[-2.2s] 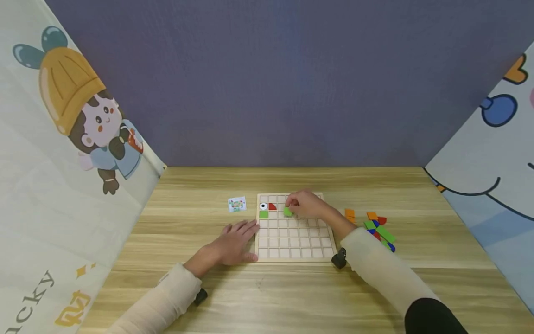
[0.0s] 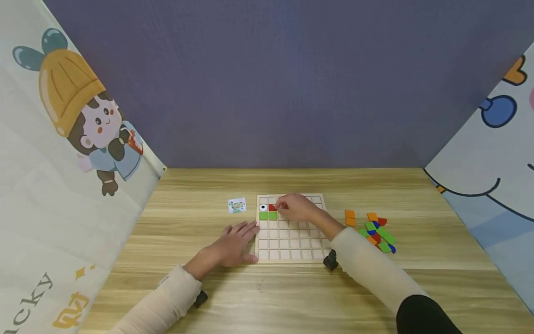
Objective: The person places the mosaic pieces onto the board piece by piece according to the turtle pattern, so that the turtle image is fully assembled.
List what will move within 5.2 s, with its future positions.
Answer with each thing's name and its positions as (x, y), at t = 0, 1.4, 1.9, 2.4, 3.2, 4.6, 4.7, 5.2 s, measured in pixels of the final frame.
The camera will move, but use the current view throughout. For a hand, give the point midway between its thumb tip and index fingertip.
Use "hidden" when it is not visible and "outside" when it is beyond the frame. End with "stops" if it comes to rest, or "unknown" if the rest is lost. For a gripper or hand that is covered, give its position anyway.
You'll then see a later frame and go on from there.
right hand: (280, 210) (326, 206) (342, 208) (357, 221) (364, 235) stops

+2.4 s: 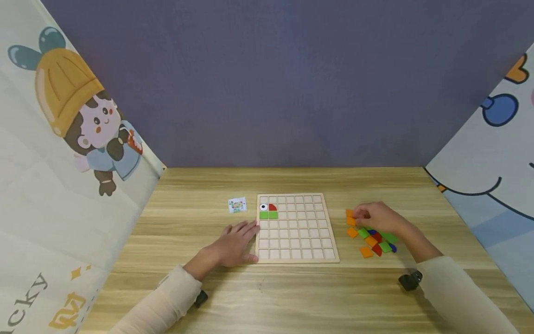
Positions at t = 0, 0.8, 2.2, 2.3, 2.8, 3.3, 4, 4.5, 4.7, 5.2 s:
green square tile: (363, 233) (363, 233) (361, 232) (361, 231) (361, 230) (361, 227) (349, 220) (332, 213) (326, 211) (310, 210)
right hand: (357, 221) (365, 235) (365, 236) (365, 236) (366, 235) (366, 229) (354, 219) (335, 211) (329, 210) (313, 208)

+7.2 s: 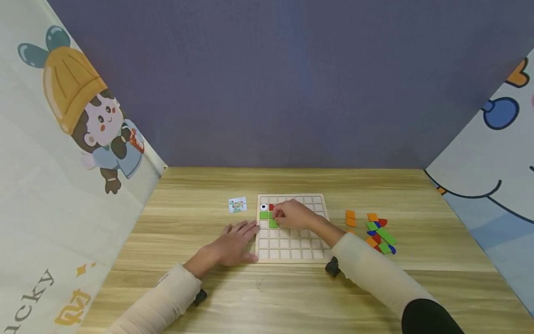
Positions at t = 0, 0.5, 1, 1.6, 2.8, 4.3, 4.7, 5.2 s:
right hand: (277, 222) (287, 217) (306, 213) (330, 210) (376, 212) (385, 225) stops

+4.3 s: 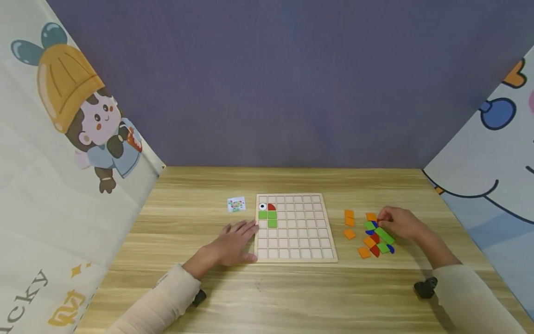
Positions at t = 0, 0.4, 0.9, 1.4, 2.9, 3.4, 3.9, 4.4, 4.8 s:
red quarter-circle tile: (380, 222) (381, 222) (381, 222) (377, 217) (334, 209) (321, 209) (305, 213) (291, 218) (278, 229)
right hand: (383, 224) (384, 224) (387, 226) (382, 219) (340, 210) (324, 209) (306, 212) (292, 217) (279, 228)

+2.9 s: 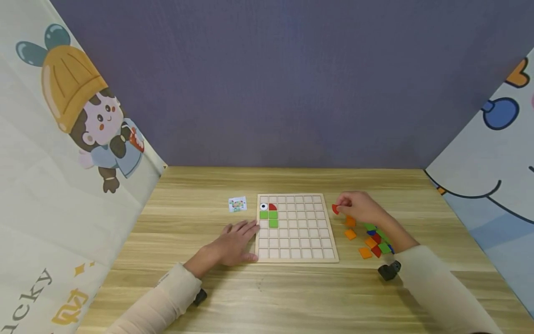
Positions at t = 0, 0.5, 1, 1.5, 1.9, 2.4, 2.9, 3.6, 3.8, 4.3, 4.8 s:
red quarter-circle tile: (335, 209) (322, 210) (305, 213) (292, 218) (279, 229) (274, 233) stops
right hand: (341, 210) (324, 209) (307, 212) (293, 217) (280, 228) (276, 232) (278, 233) (279, 231) (282, 227) (294, 219) (310, 214)

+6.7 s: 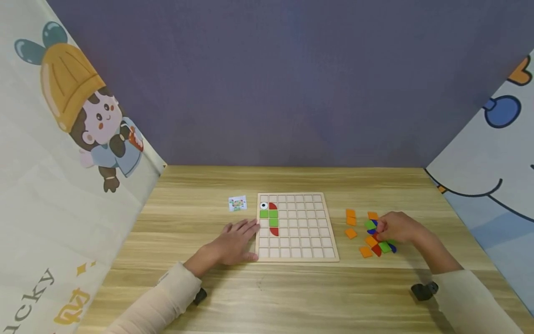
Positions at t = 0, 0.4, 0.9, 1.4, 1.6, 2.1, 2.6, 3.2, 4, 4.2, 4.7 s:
red quarter-circle tile: (376, 237) (374, 234) (372, 229) (370, 227) (365, 222) (354, 216) (344, 209) (320, 208) (298, 211) (292, 212) (284, 214)
right hand: (384, 239) (378, 236) (375, 235) (372, 232) (367, 224) (356, 210) (346, 209) (324, 208) (301, 212) (295, 212) (285, 213)

